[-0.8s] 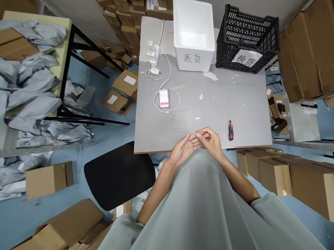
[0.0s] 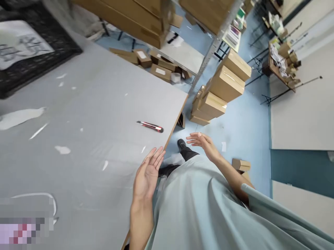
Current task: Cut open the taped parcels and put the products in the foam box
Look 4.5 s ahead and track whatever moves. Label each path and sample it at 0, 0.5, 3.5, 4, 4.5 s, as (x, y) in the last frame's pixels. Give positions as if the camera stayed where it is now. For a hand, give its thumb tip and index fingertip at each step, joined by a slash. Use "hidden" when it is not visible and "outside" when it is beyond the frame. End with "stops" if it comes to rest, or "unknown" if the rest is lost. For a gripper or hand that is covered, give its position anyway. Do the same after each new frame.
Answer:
large taped cardboard box: (210, 107) (210, 107) (139, 153) (112, 183) (108, 180)
tall taped cardboard box: (225, 85) (225, 85) (156, 105) (122, 136) (125, 138)
left hand: (149, 156)/(156, 150) (215, 106)/(212, 107) unknown
right hand: (198, 132)/(190, 137) (242, 103)/(232, 107) (180, 92)/(176, 104) (132, 115)/(130, 132) (128, 122)/(127, 134)

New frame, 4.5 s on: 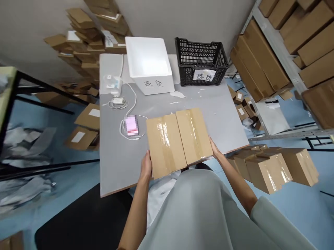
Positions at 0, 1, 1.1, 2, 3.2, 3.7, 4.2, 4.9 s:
large taped cardboard box: (166, 145) (160, 142) stops
tall taped cardboard box: (194, 135) hidden hidden hidden (188, 129) stops
small taped cardboard box: (265, 174) (265, 174) (265, 174) (263, 167) (271, 176) (269, 180) (240, 146) (214, 124)
small taped cardboard box: (281, 168) (281, 168) (281, 168) (280, 161) (293, 169) (302, 169) (279, 145) (239, 119)
right hand: (210, 134)/(200, 136) (319, 235)/(305, 219) (324, 234)/(309, 219) (290, 167)/(287, 164) (304, 173)/(293, 166) (320, 181)/(306, 170) (287, 154)/(278, 146) (244, 124)/(240, 123)

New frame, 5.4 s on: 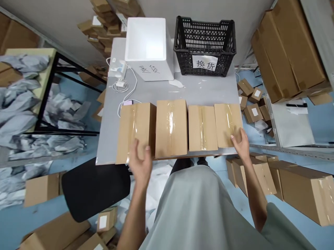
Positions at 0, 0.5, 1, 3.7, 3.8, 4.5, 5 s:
large taped cardboard box: (136, 132) (137, 135) (134, 120) (135, 94) (138, 93) (133, 89) (133, 89)
tall taped cardboard box: (171, 128) (174, 130) (171, 115) (169, 91) (170, 90) (165, 88) (165, 88)
small taped cardboard box: (229, 125) (216, 88) stops
left hand: (149, 147)/(138, 139) (131, 147)/(132, 145) (128, 134)/(130, 131) unknown
right hand: (231, 136)/(238, 128) (173, 143)/(183, 130) (161, 127)/(180, 113) (185, 105)/(188, 108) (186, 105)/(188, 108) (190, 140)/(196, 140) (196, 138)/(201, 136)

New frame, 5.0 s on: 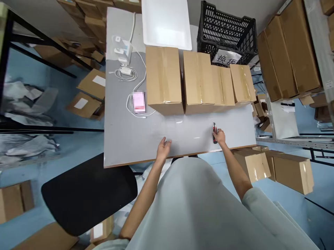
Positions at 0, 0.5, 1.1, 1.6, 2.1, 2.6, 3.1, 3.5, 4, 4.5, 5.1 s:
large taped cardboard box: (164, 78) (164, 78) (164, 78) (162, 86) (164, 81) stops
small taped cardboard box: (243, 84) (243, 84) (243, 84) (243, 84) (243, 84) (243, 84) (239, 84) (260, 91) (233, 128) (189, 139) (185, 140)
red and black utility knife: (214, 133) (218, 130) (223, 132) stops
left hand: (170, 140)/(165, 136) (183, 138)/(180, 134) (160, 120)/(148, 114) (152, 106)/(151, 101) (156, 103)/(153, 98) (192, 106)/(189, 95) (237, 99)/(233, 95) (250, 103)/(242, 93) (219, 122)/(219, 114) (167, 129)/(172, 124) (165, 145)/(164, 138)
right hand: (213, 132)/(217, 130) (218, 133)/(219, 131) (207, 116)/(207, 110) (175, 110)/(175, 111) (182, 108)/(180, 103) (236, 105)/(235, 103) (244, 95)/(243, 95) (261, 106)/(256, 108) (233, 141)/(233, 146) unknown

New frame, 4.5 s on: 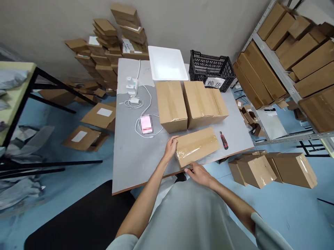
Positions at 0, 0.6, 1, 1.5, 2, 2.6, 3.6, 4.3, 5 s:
small taped cardboard box: (197, 147) (193, 148) (190, 147) (191, 143) (191, 141) (191, 146) stops
left hand: (177, 141)/(180, 137) (177, 156)/(174, 151) (173, 154)/(169, 149) (179, 154)/(173, 149) (177, 143)/(172, 140) (173, 148)/(169, 145) (175, 156)/(171, 149) (175, 150)/(169, 150) (176, 151)/(170, 150)

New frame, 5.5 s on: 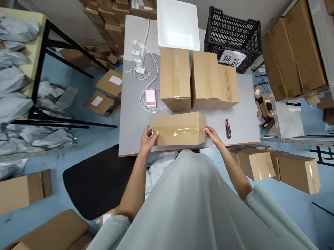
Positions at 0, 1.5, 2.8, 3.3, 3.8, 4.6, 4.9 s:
small taped cardboard box: (179, 129) (179, 129) (186, 130) (177, 130) (189, 131) (171, 131) (174, 134)
left hand: (158, 130)/(149, 126) (163, 130)/(166, 128) (170, 128)/(167, 125) (158, 128)/(150, 123) (176, 131)/(173, 122) (151, 129)/(150, 122) (151, 128)/(147, 119)

